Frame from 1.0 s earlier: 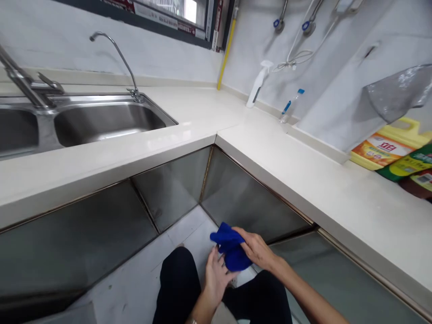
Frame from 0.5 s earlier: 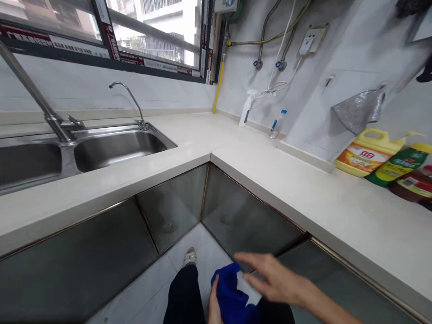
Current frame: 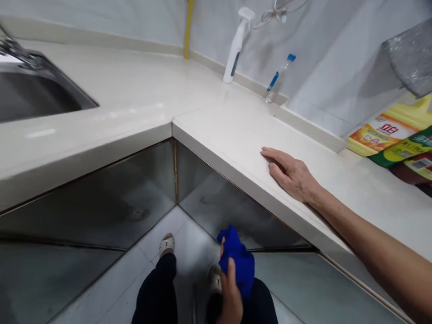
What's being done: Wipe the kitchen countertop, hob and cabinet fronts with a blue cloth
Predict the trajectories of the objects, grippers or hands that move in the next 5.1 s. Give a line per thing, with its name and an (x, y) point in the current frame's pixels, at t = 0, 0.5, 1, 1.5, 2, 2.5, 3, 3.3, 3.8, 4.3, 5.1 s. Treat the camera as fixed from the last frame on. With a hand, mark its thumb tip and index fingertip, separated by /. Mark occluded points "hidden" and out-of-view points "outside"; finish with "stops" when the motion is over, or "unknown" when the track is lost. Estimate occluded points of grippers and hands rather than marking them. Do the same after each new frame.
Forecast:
blue cloth: (237, 259) (246, 221) (197, 201) (201, 203) (231, 198) (269, 234) (211, 184) (182, 159) (221, 189) (265, 235) (262, 233)
left hand: (228, 259)/(224, 249) (259, 227)/(248, 219) (194, 197)/(192, 195) (192, 189)/(189, 189) (245, 199)/(234, 188) (288, 242)/(291, 227) (220, 184)/(219, 175) (192, 162)/(189, 151) (228, 193)/(229, 183) (278, 238)/(287, 227) (280, 236)/(290, 233)

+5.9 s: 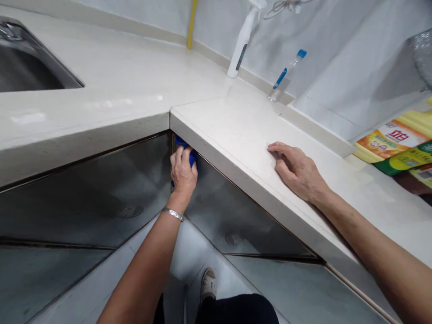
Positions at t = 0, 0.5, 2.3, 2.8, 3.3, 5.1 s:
blue cloth: (184, 153) (178, 148) (213, 226) (208, 246) (200, 274) (260, 250)
left hand: (191, 163)/(190, 149) (185, 156)/(183, 142) (201, 220)/(204, 217) unknown
right hand: (279, 164)/(267, 151) (279, 165)/(267, 152) (279, 164)/(267, 151) (238, 287)/(218, 269) (207, 275)/(198, 277) (271, 264)/(256, 257)

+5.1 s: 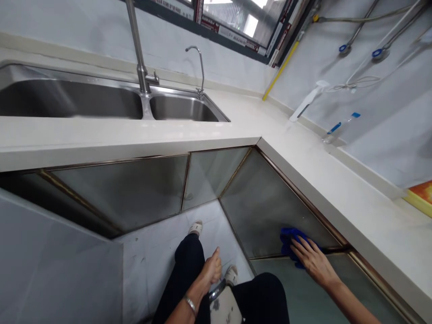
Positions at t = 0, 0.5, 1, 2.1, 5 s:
blue cloth: (294, 243) (263, 221) (242, 184) (241, 180) (280, 293)
left hand: (221, 246)/(217, 266) (228, 247)/(221, 263) (219, 205)/(214, 213) unknown
right hand: (301, 256)/(289, 246) (269, 225)/(261, 223) (244, 194)/(239, 189) (242, 189)/(238, 185) (280, 307)/(275, 307)

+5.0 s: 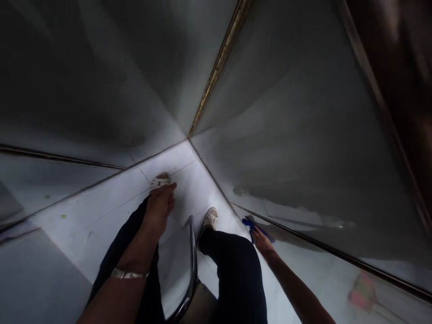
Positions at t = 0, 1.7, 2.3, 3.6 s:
blue cloth: (255, 229) (216, 182) (306, 117) hidden
left hand: (180, 184)/(164, 195) (152, 179)/(140, 198) unknown
right hand: (254, 243)/(248, 240) (218, 192)/(216, 193) (300, 159)/(278, 138) unknown

